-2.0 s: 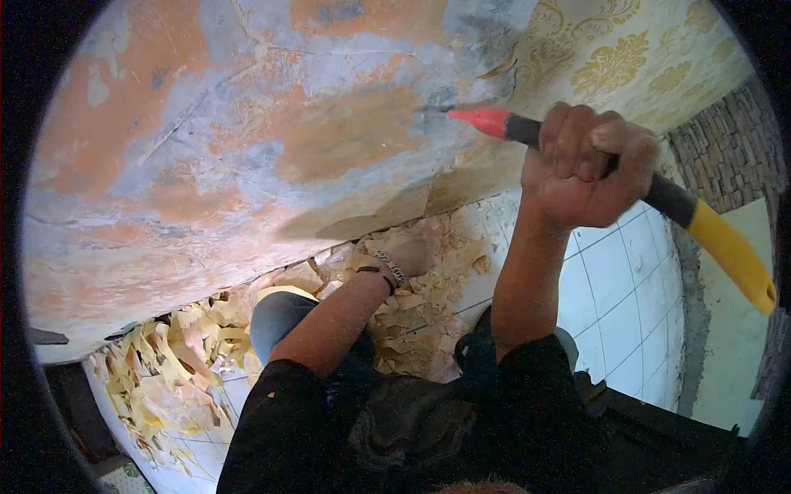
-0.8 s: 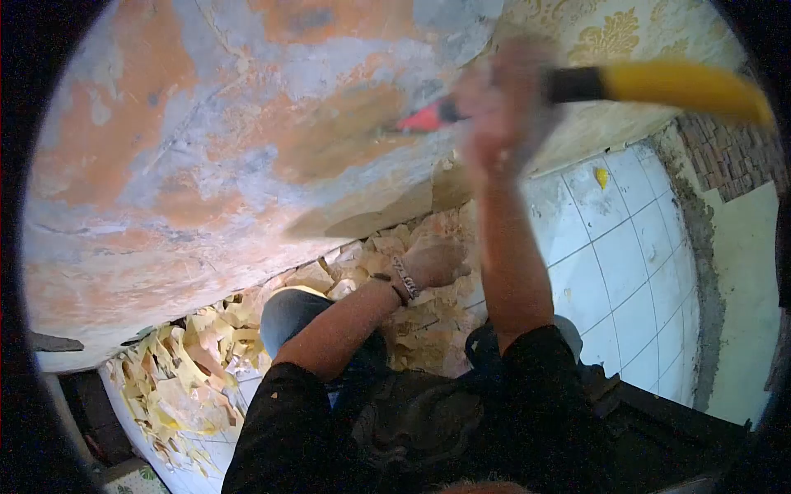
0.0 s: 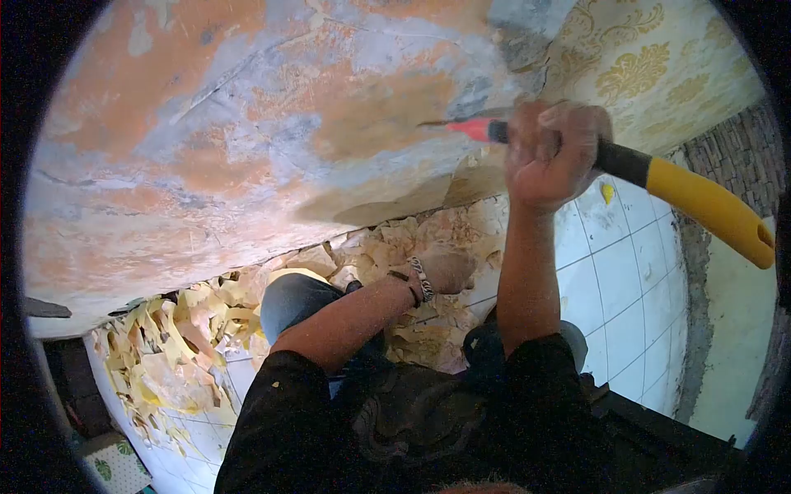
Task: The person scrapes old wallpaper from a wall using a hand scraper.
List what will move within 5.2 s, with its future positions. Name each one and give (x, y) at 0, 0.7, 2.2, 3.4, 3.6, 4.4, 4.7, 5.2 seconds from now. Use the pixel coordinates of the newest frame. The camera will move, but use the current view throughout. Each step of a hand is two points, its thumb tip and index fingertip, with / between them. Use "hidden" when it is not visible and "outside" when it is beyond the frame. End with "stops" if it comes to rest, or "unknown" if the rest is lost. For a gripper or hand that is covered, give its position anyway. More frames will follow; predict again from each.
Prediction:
yellow-handled scraper: (612, 159) (604, 123) (651, 163) (590, 149) (583, 149) (577, 150) (577, 151) (569, 141)
small narrow wallpaper strip: hidden hidden (490, 148) (476, 162) (474, 163) (468, 171) (466, 175) (460, 191)
left hand: (469, 285)/(461, 271) (466, 275)/(462, 260) (494, 152)/(487, 177) (482, 169)/(484, 186) (478, 171)/(479, 188) (470, 183)/(471, 198) (471, 194)/(467, 205) (458, 220)/(448, 225)
right hand: (579, 106)/(559, 129) (549, 92)/(549, 106) (637, 127)/(618, 138) (570, 123)/(562, 141) (563, 125)/(553, 138) (549, 127)/(547, 143) (546, 128)/(542, 140) (548, 123)/(541, 133)

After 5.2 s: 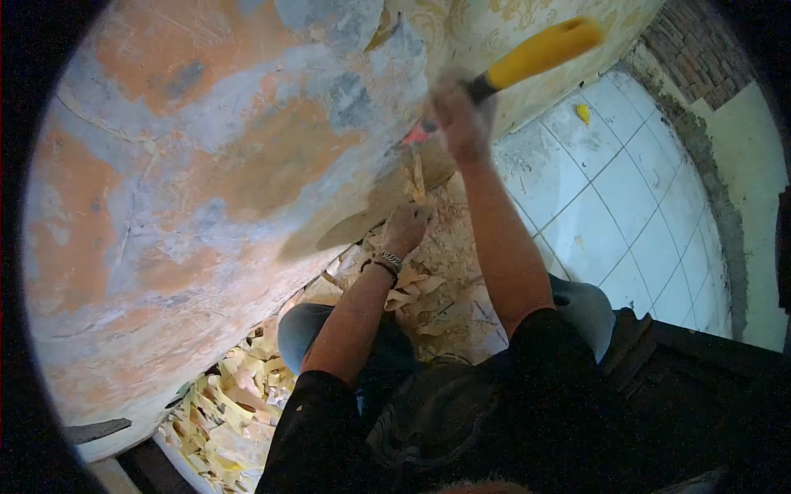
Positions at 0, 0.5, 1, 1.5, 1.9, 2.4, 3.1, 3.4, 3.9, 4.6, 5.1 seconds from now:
yellow-handled scraper: (480, 88) (497, 63) (540, 69) (501, 96) (474, 104) (495, 98) (501, 94) (506, 107) (494, 121) (541, 50) (494, 60)
left hand: (427, 208)/(420, 216) (418, 264)/(410, 260) (423, 243)/(419, 235) (432, 261)/(420, 251) (432, 217)/(425, 198) (416, 192)/(405, 171) (423, 198)/(404, 175) (432, 189)/(415, 168) (408, 148)/(425, 135) (443, 236)/(439, 210) (408, 246)/(402, 212)
right hand: (444, 80)/(444, 93) (461, 50)/(456, 60) (500, 41)/(490, 54) (466, 75)/(463, 95) (445, 88)/(446, 111) (450, 87)/(446, 101) (473, 71)/(463, 86) (474, 84)/(462, 97) (458, 97)/(446, 99) (500, 24)/(480, 41) (455, 41)/(450, 69)

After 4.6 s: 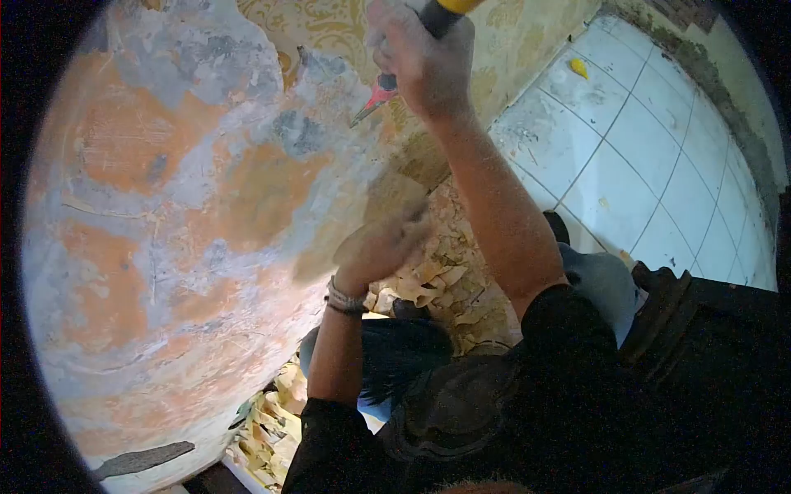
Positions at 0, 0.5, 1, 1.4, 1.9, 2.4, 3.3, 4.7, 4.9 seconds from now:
yellow-handled scraper: (433, 21) (394, 52) (409, 74) (432, 107) (418, 116) (422, 117) (427, 123) stops
left hand: (424, 230)/(422, 204) (392, 246)/(383, 215) (290, 209)/(287, 191) (289, 213)/(286, 196) (289, 210)/(286, 193) (289, 210)/(285, 193) (291, 208)/(289, 194) (418, 186)/(424, 197) (419, 191)/(425, 203)
right hand: (372, 19)/(372, 40) (348, 52)/(357, 78) (369, 70)/(379, 92) (381, 103)/(390, 120) (379, 108)/(383, 119) (389, 109)/(393, 120) (388, 125)/(395, 134) (389, 129)/(403, 128) (385, 129)/(399, 134)

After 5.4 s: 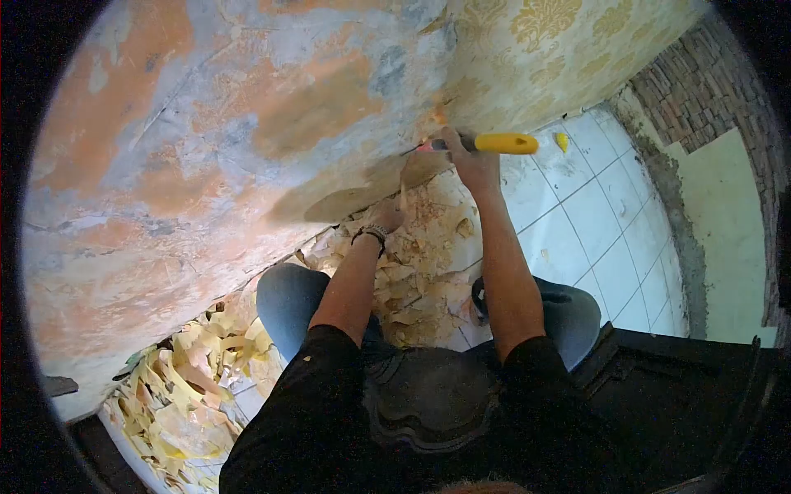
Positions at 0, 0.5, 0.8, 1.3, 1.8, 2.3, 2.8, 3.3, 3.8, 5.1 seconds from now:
yellow-handled scraper: (470, 143) (458, 156) (466, 165) (458, 162) (446, 179) (447, 167) (459, 162) (427, 216) (373, 223) (371, 176)
pale wallpaper strip: hidden hidden (409, 173) (417, 177) (417, 197) (421, 231) (400, 263) hidden hidden hidden
left hand: (400, 209)/(394, 215) (388, 220)/(378, 220) (411, 181)/(409, 184) (417, 179)/(417, 187) (419, 220)/(415, 222) (406, 249)/(402, 244) (389, 271)/(384, 265) (378, 264)/(372, 252) (356, 291)/(345, 261) (354, 203)/(343, 187)
right hand: (446, 131)/(447, 137) (434, 148)/(432, 156) (444, 149)/(443, 152) (441, 151)/(442, 153) (427, 167)/(430, 167) (432, 159)/(437, 162) (466, 163)/(460, 160) (430, 198)/(424, 195) (376, 203)/(371, 198) (401, 152)/(386, 155)

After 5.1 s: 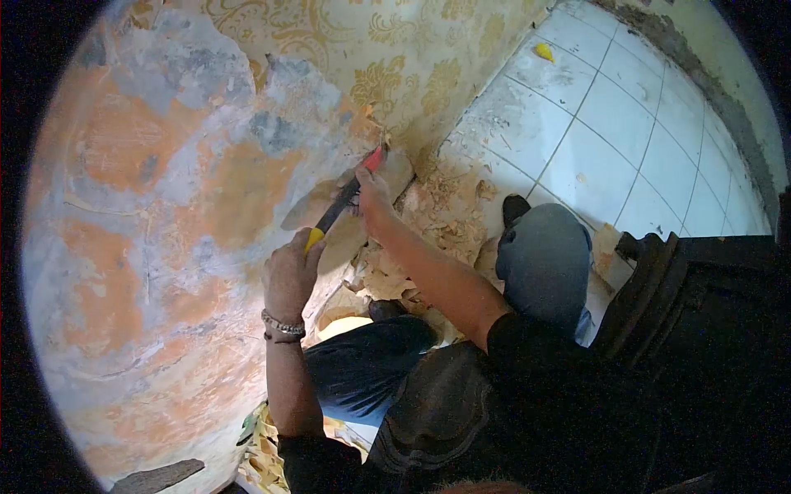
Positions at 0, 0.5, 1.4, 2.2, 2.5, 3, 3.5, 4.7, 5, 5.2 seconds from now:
yellow-handled scraper: (336, 209) (349, 209) (375, 194) (395, 193) (392, 196) (373, 241) (378, 246) (370, 257) stops
long yellow wallpaper strip: hidden hidden (402, 144) (402, 144) (402, 144) (409, 145) (411, 143) (409, 152) (392, 164) (329, 197)
left hand: (322, 246)/(310, 236) (335, 244)/(321, 238) (366, 218)/(348, 220) (391, 204)/(377, 208) (382, 221)/(371, 221) (362, 263)/(349, 261) (365, 267)/(355, 266) (359, 268)/(351, 262) (357, 267)/(350, 262) (347, 274)/(340, 270)
right hand: (359, 168)/(349, 177) (368, 165)/(358, 174) (392, 160)/(381, 169) (410, 168)/(401, 177) (416, 162)/(434, 164) (408, 172)/(431, 154) (440, 150)/(448, 152) (423, 175)/(430, 174) (391, 218)/(396, 214) (341, 279)/(345, 273)

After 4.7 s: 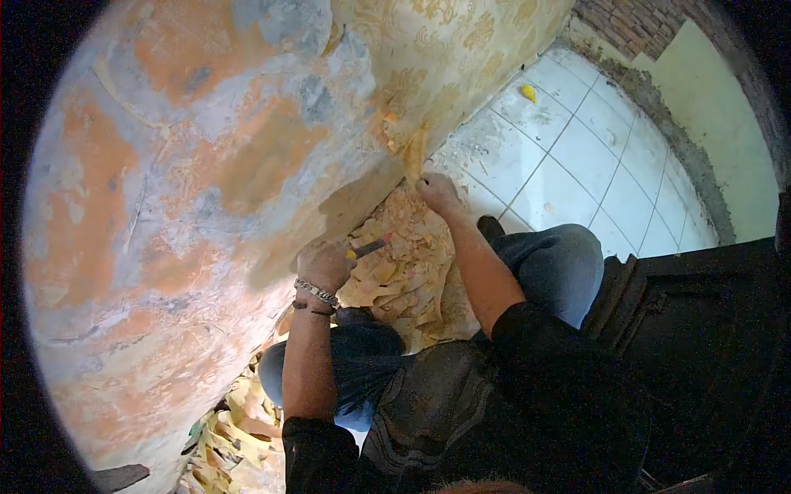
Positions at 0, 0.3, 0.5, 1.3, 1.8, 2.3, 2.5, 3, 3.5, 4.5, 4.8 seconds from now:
yellow-handled scraper: (363, 251) (361, 254) (356, 254) (334, 255) (356, 237) (364, 230) (363, 231) (357, 239) (351, 246) (343, 246) (341, 243)
long yellow wallpaper strip: (414, 157) (406, 162) (357, 175) hidden hidden hidden hidden hidden hidden hidden hidden
yellow patterned wallpaper piece: hidden hidden hidden (429, 146) (429, 146) (429, 146) (429, 146) (429, 146) (429, 146) (407, 132) (401, 152)
left hand: (352, 260)/(343, 254) (347, 261)/(338, 257) (335, 267)/(326, 263) (319, 273)/(307, 268) (341, 257)/(331, 252) (351, 248)/(338, 246) (350, 249)/(338, 248) (342, 258)/(333, 256) (337, 258)/(326, 256) (330, 258)/(317, 253) (329, 252)/(314, 247)
right hand: (419, 182)/(422, 183) (389, 216)/(391, 214) (342, 265)/(343, 261) (420, 219)/(418, 219) (421, 178)/(423, 173) (405, 176)/(402, 168) (394, 174)/(399, 166) (386, 165)/(392, 156) (412, 179)/(411, 171) (409, 146)/(412, 142) (404, 172)/(406, 166)

